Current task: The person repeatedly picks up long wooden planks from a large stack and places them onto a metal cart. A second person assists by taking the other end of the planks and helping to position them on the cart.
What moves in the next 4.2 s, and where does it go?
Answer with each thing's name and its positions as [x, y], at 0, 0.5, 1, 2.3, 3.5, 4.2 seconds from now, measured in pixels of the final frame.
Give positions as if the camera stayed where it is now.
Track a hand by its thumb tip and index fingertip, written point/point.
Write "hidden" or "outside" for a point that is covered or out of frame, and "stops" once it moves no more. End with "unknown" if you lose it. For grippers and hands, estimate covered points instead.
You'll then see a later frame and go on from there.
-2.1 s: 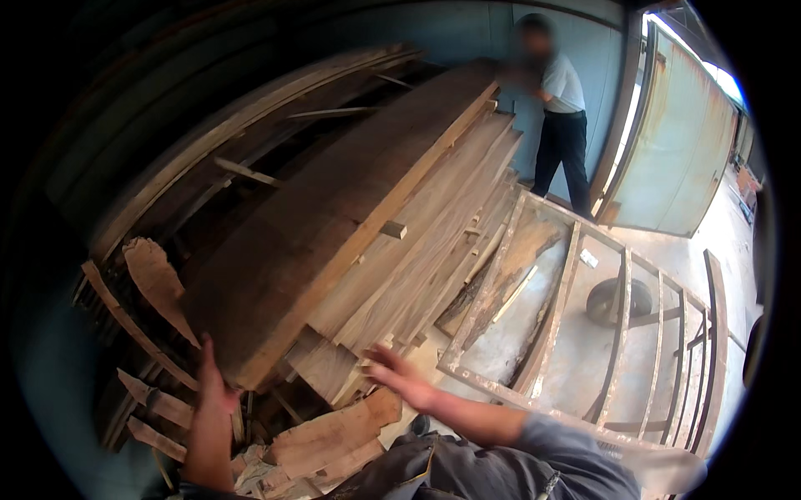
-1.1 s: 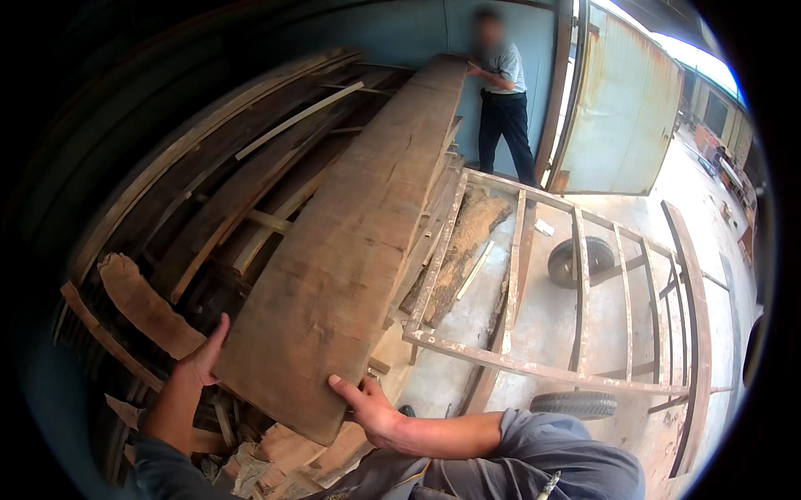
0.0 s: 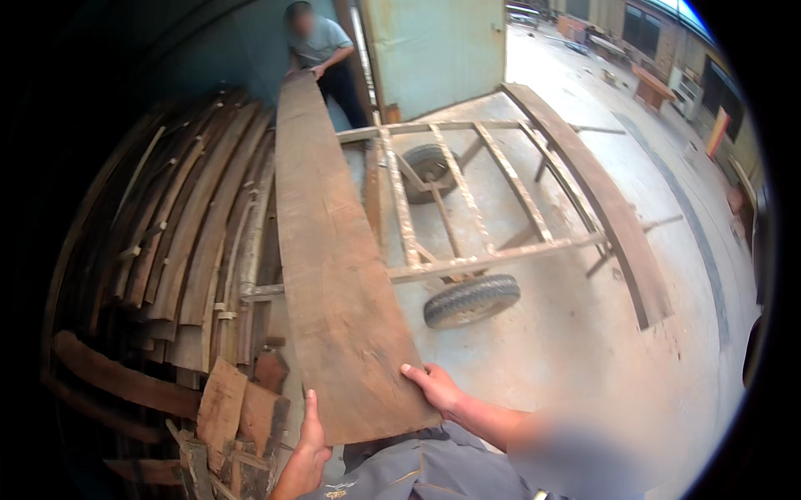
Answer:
wide brown wooden plank: [332, 231] [451, 274] [483, 253] [498, 252] [580, 239] [595, 233]
left hand: [311, 392]/[336, 392] [458, 407]/[465, 407] [519, 396]/[517, 399] [518, 397]/[515, 404] [585, 360]/[577, 373] [604, 342]/[593, 359]
right hand: [406, 367]/[408, 372] [535, 375]/[524, 381] [569, 359]/[560, 367] [577, 378]/[563, 386] [635, 354]/[626, 357] [641, 345]/[630, 348]

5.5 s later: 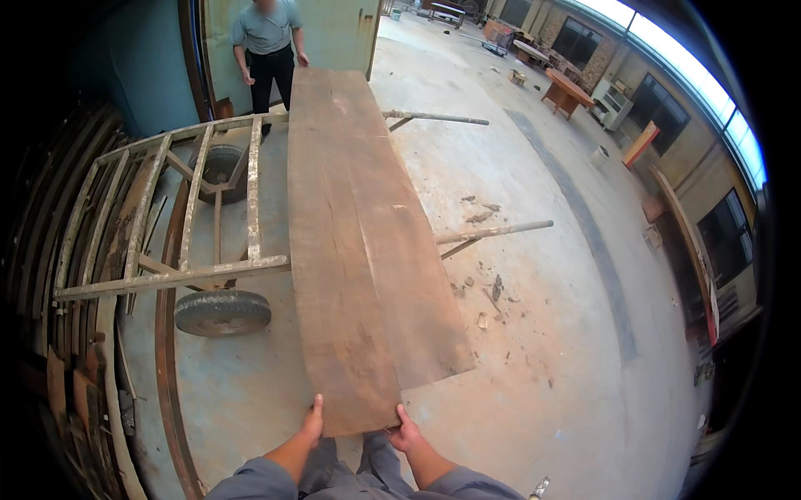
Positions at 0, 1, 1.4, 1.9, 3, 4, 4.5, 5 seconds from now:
wide brown wooden plank: [329, 244] [330, 241] [331, 237] [320, 252] [337, 229] [367, 234] [393, 229] [404, 231]
right hand: [401, 407]/[389, 408] [400, 406]/[387, 408] [400, 405]/[387, 406] [404, 404]/[389, 408] [421, 407]/[407, 410] [440, 404]/[422, 405] [473, 391]/[456, 394] [491, 383]/[474, 386]

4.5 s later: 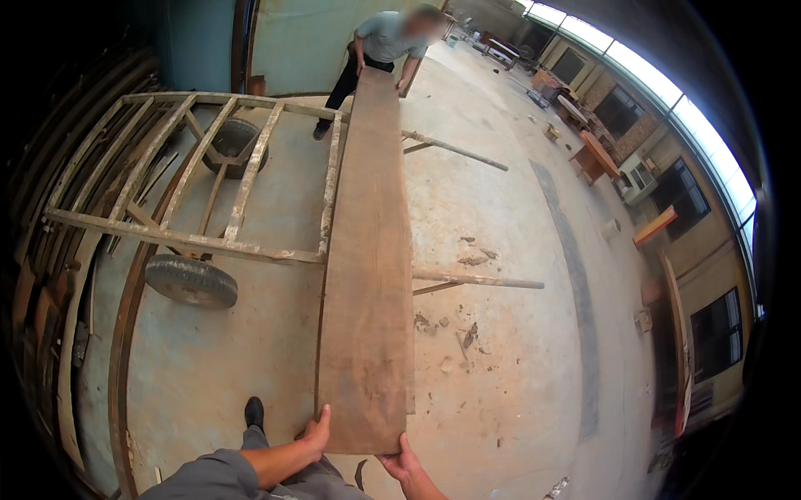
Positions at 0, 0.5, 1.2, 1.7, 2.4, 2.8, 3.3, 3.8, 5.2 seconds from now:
wide brown wooden plank: [369, 247] [379, 253] [380, 258] [367, 236] [295, 157] stops
left hand: [328, 406]/[319, 417] [356, 408]/[340, 419] [251, 428]/[240, 419] [150, 455]/[154, 455] [93, 429]/[101, 434] [48, 371]/[51, 373] unknown
right hand: [406, 433]/[389, 430] [428, 429]/[411, 427] [431, 427]/[408, 425] [382, 417]/[408, 413] [159, 301]/[164, 292] [120, 260]/[129, 244] [133, 303]/[145, 312] [94, 283]/[109, 279] unknown

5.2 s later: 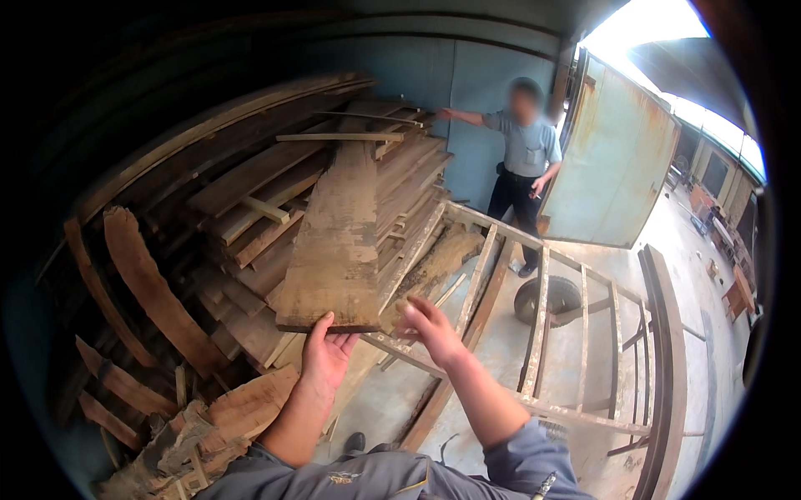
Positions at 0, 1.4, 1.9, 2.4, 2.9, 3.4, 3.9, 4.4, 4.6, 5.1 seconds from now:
yellow and purple grained plank: [340, 206] [306, 245] [310, 247] [307, 248] [312, 242] [322, 246] [325, 251] [327, 252] [348, 249] [401, 239]
left hand: [329, 314]/[337, 310] [234, 357]/[243, 348] [236, 356]/[246, 349] [234, 356]/[244, 347] [222, 353]/[245, 337] [231, 335]/[259, 298] [231, 338]/[260, 306] [241, 347]/[265, 314] [303, 364]/[309, 303] [437, 378]/[399, 320]
right hand: [409, 307]/[409, 300] [300, 368]/[301, 366] [301, 368]/[301, 366] [300, 367]/[299, 365] [318, 363]/[309, 362] [347, 360]/[326, 358] [348, 361]/[328, 360] [352, 368]/[333, 364] [361, 372]/[335, 370] [398, 381]/[373, 381]

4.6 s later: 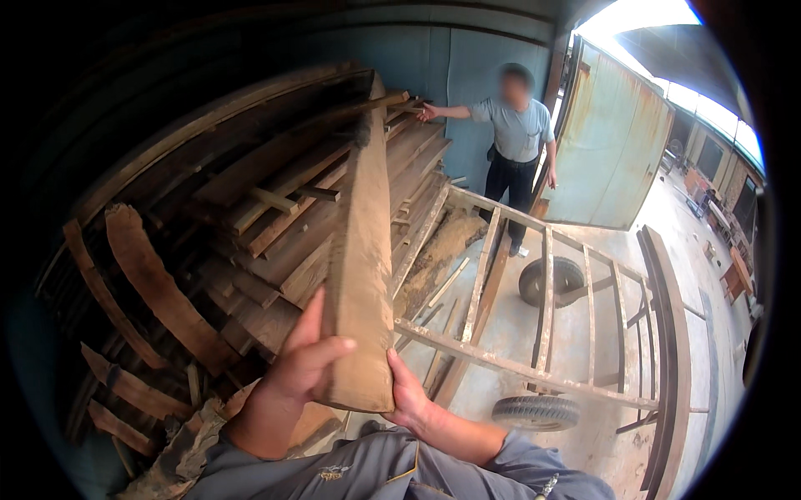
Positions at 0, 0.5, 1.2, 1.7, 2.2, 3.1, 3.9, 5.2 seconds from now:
yellow and purple grained plank: [363, 231] [416, 221] [455, 235] [459, 240] [463, 244] [447, 247] [494, 253] [565, 364]
left hand: [348, 341]/[344, 281] [471, 347]/[428, 294] [538, 340]/[507, 294] [509, 349]/[500, 301] [454, 321]/[461, 320] [445, 330]/[451, 329] [495, 375]/[502, 375] [474, 409]/[468, 408]
right hand: [390, 350]/[361, 352] [424, 358]/[399, 360] [458, 354]/[437, 366] [449, 378]/[430, 385] [457, 378]/[434, 377] [503, 398]/[502, 395] [555, 442]/[546, 431] outside

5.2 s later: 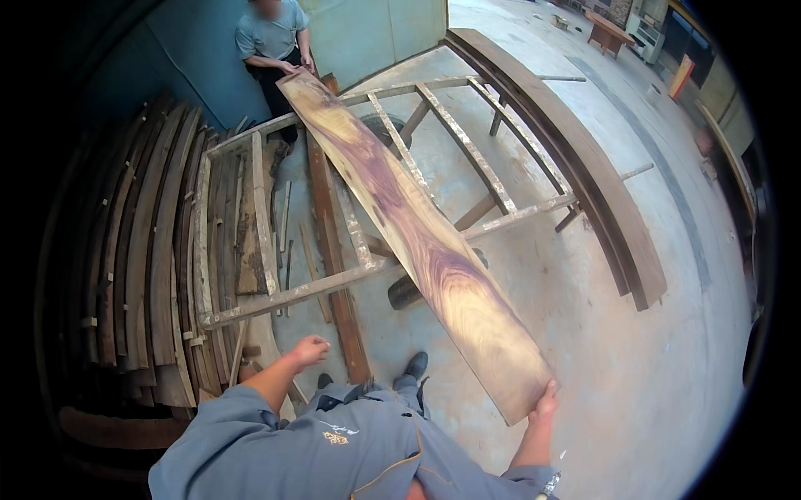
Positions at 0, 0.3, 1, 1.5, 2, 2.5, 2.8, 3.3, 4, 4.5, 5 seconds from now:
yellow and purple grained plank: [411, 227] [411, 222] [413, 232] [423, 238] [485, 209] [524, 195] [543, 192] [544, 187] [547, 180] [552, 170] [540, 144]
left hand: [329, 346]/[328, 345] [352, 339]/[350, 336] [317, 360]/[315, 359] [326, 376]/[327, 376] [467, 320]/[458, 322] [563, 266]/[559, 267] [572, 253]/[567, 257] [571, 250]/[564, 247] [570, 262]/[565, 250] [580, 254]/[572, 241] [371, 395]/[370, 394]
right hand: [554, 381]/[545, 382] [542, 382]/[531, 387] [533, 385]/[523, 393] [536, 387]/[525, 389] [591, 331]/[581, 335] [613, 318]/[601, 320] [620, 311]/[608, 311] [617, 309]/[607, 310] [601, 317]/[591, 320] [603, 311]/[594, 316] [555, 326]/[549, 329]

